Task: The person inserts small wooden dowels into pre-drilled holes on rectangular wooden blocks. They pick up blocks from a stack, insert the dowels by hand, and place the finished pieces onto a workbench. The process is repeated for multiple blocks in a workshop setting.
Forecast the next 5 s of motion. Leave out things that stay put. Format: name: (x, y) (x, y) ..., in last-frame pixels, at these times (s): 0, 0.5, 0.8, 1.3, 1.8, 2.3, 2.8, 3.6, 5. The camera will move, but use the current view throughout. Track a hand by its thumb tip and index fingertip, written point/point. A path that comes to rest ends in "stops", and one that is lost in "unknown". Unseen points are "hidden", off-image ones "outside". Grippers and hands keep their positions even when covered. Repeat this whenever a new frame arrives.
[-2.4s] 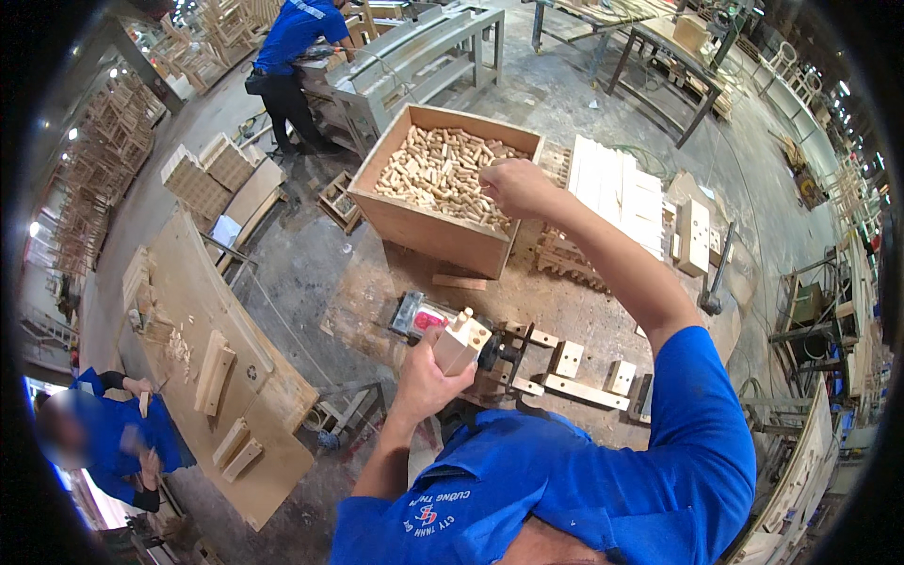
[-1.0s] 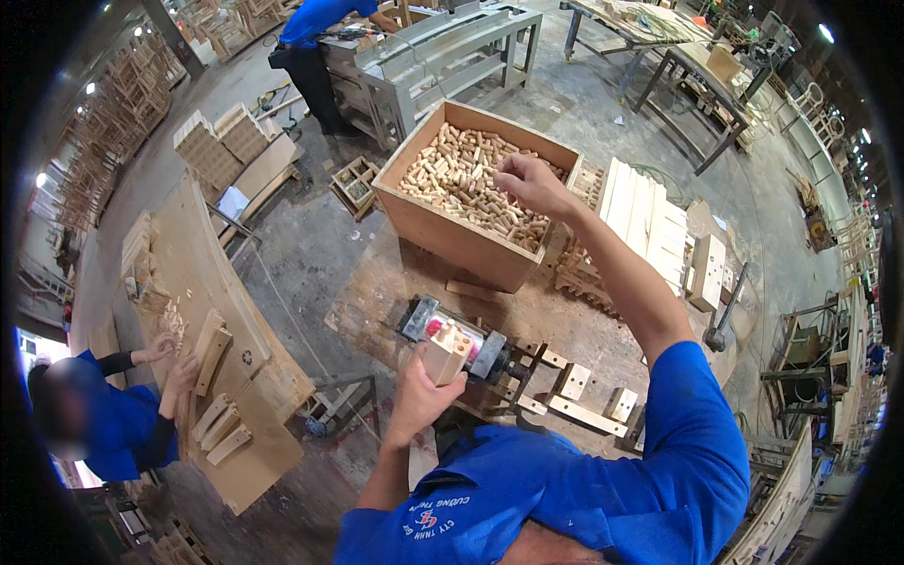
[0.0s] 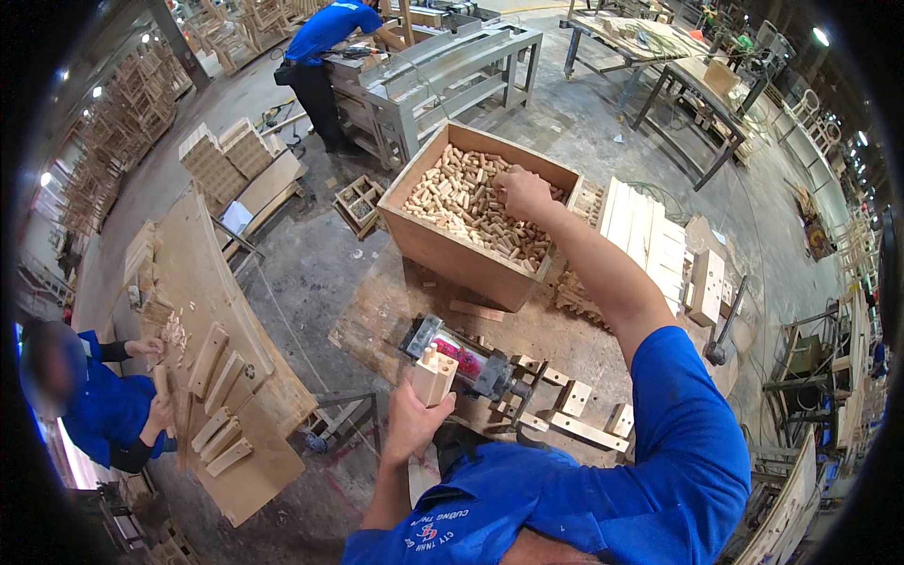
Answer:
rectangular wooden block with drilled holes: (431, 381) (429, 373) (437, 369) (439, 373) (477, 383) (492, 401) (490, 405) (494, 402) (453, 370)
small wooden dowel: hidden (499, 273) (519, 340) stops
small wooden dowel: hidden hidden hidden hidden (525, 372) (532, 393) (527, 398) (526, 390) (481, 342)
left hand: (452, 395)/(428, 370) (450, 388)/(426, 366) (457, 384)/(436, 362) (457, 390)/(436, 365) (494, 401)/(478, 364) (500, 418)/(487, 381) (492, 419)/(479, 381) (500, 416)/(483, 378) (467, 384)/(441, 356)
right hand: (510, 199)/(498, 190) (497, 217)/(496, 216) (499, 197)/(499, 192) (496, 216)/(496, 210) (538, 378)/(535, 365) (551, 401)/(553, 390) (539, 407)/(543, 389) (537, 400)/(548, 392) (516, 221)/(507, 213)

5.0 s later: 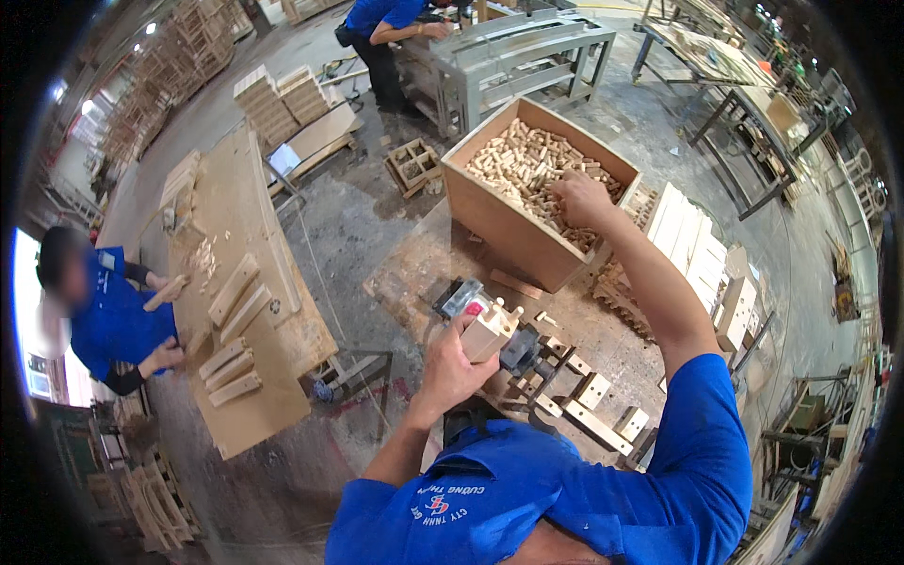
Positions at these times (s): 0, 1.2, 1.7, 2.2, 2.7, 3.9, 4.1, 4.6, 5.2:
rectangular wooden block with drilled holes: (484, 336) (508, 341) (511, 300) (501, 329) (460, 337) (487, 346) (485, 353) (487, 352) (494, 348)
left hand: (495, 352)/(475, 321) (516, 360)/(500, 321) (545, 303)/(525, 279) (513, 383)/(530, 344) (460, 348)/(453, 321) (486, 357)/(482, 325) (484, 362)/(483, 330) (484, 359)/(485, 330) (492, 353)/(492, 329)
right hand: (567, 205)/(559, 196) (555, 350)/(551, 333) (512, 378)/(528, 333) (537, 399)/(530, 362) (557, 184)/(559, 183) (561, 342)/(560, 328) (568, 350)/(564, 334) (570, 346)/(571, 326) (563, 338)/(576, 337)

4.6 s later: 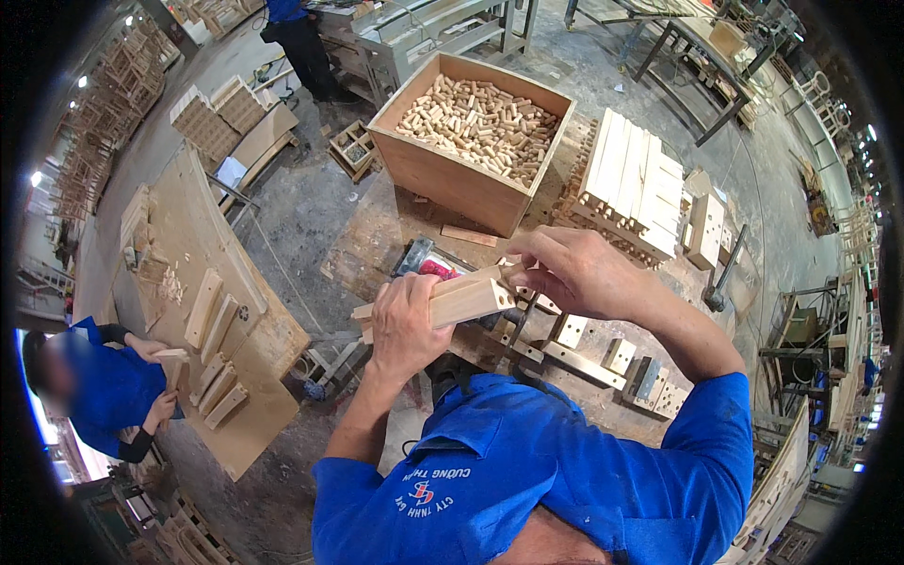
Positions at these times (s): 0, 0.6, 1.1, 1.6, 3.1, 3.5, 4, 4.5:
rectangular wooden block with drilled holes: (446, 304) (453, 299) (446, 288) (447, 286) (444, 290) (449, 294) (437, 296) (427, 283)
small wooden dowel: (511, 268) (516, 268) (503, 260) (493, 245) hidden hidden hidden hidden
small wooden dowel: hidden hidden hidden hidden (493, 247) (486, 250) (477, 254) (457, 238)
left hand: (446, 312)/(439, 281) (453, 305)/(446, 279) (445, 296)/(438, 268) (448, 302)/(434, 270) (457, 306)/(450, 276) (458, 310)/(443, 280) (440, 312)/(426, 285) (433, 302)/(419, 277)
right hand: (525, 278)/(522, 257) (516, 271)/(531, 269) (505, 248)/(517, 257) (504, 140)/(513, 144) (511, 256)/(501, 237) (508, 261)/(507, 245) (498, 221)/(492, 216) (489, 153)/(486, 150)

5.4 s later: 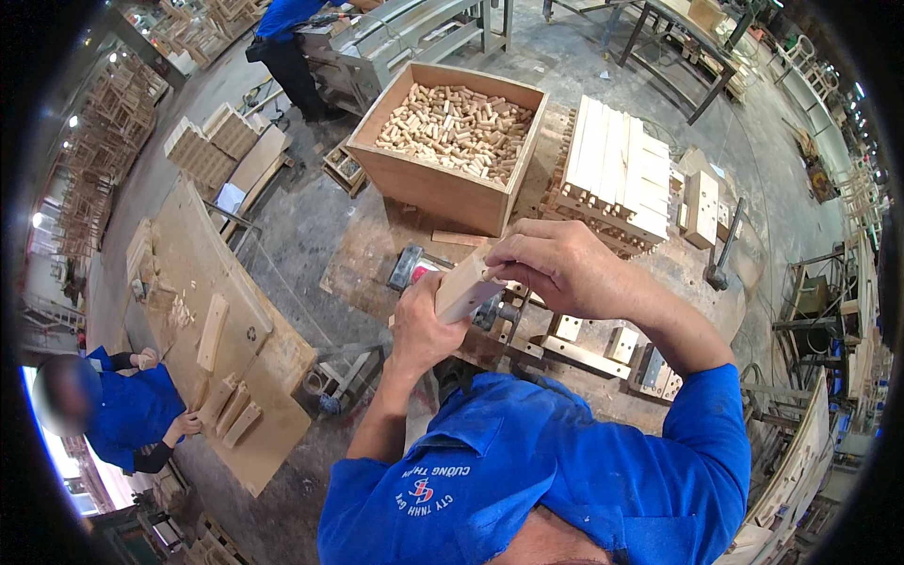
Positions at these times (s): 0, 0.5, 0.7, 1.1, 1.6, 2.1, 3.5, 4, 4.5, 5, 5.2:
rectangular wooden block with drilled holes: (463, 287) (462, 296) (463, 296) (440, 285) (424, 287) (443, 275) (547, 295) (603, 318) (608, 309) (600, 316) (597, 319)
small wooden dowel: (494, 270) (499, 275) (495, 277) (472, 247) (450, 247) hidden hidden hidden hidden hidden hidden
small wooden dowel: hidden hidden hidden hidden (471, 156) (485, 234) (597, 292) hidden hidden hidden hidden
left hand: (460, 308)/(449, 282) (458, 313)/(447, 283) (465, 314)/(449, 285) (442, 308)/(425, 283) (428, 312)/(411, 290) (452, 297)/(438, 274) (550, 332)/(532, 280) (603, 356)/(606, 314) (618, 347)/(632, 306) (641, 361)/(657, 319) (631, 354)/(642, 310)
right hand: (506, 280)/(497, 263) (512, 286)/(506, 272) (507, 287)/(502, 274) (481, 139)/(477, 134) (476, 158)/(472, 151) (499, 239)/(486, 220) (655, 362)/(654, 355) (610, 448)/(612, 444) (628, 428)/(635, 431) (666, 405)/(650, 410) (662, 401)/(647, 408)

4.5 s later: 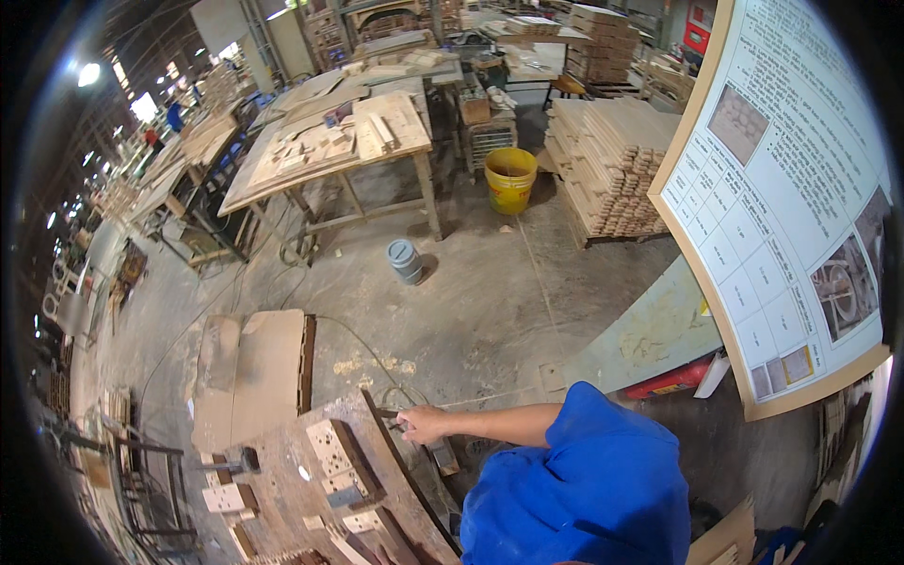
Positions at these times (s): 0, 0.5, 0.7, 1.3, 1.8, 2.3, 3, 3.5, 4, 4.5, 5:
rectangular wooden block with drilled holes: (353, 548) (363, 552) (367, 553) (380, 558) (378, 550) (385, 546) (385, 550) (385, 550) (387, 546) stops
left hand: (364, 515)/(333, 529) (353, 490)/(319, 504) (358, 499)/(326, 514) (391, 539)/(368, 560) (387, 525)/(364, 544) (386, 521)/(363, 537) (400, 524)/(362, 528) (402, 526)/(363, 539) (398, 521)/(359, 535) stops
right hand: (401, 440)/(398, 421) (357, 409)/(375, 402) (358, 412)/(377, 404) (370, 403)/(384, 399) (367, 394)/(381, 392) stops

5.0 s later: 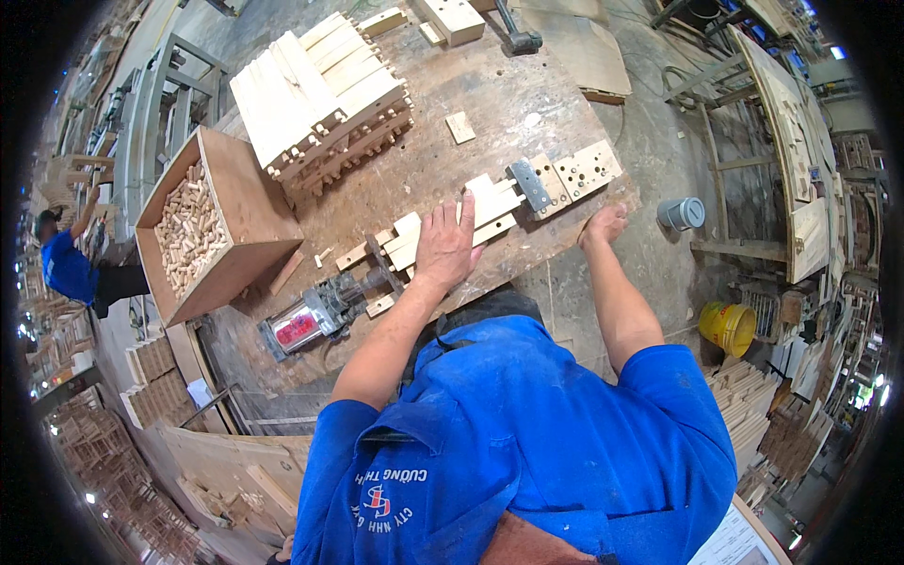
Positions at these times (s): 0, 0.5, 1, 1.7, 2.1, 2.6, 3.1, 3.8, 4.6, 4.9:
rectangular wooden block with drilled holes: (452, 230) (453, 229) (454, 229) (456, 224) (452, 224) (451, 219) (451, 220) (449, 199) (383, 138) (365, 54)
left hand: (479, 247)/(468, 194) (479, 249)/(467, 193) (479, 249)/(469, 193) (480, 248)/(469, 193) (478, 248)/(465, 192) (480, 245)/(467, 189) (475, 239)/(453, 194) (464, 217)/(452, 180) (433, 160)/(414, 111) (409, 208)/(384, 177)
right hand: (625, 204)/(616, 216) (625, 206)/(615, 213) (625, 207)/(613, 215) (624, 206)/(615, 217) (619, 206)/(612, 216) (618, 202)/(609, 212) (620, 204)/(610, 214) (580, 148)/(593, 123) (455, 155)/(445, 111) (398, 86)/(418, 61)

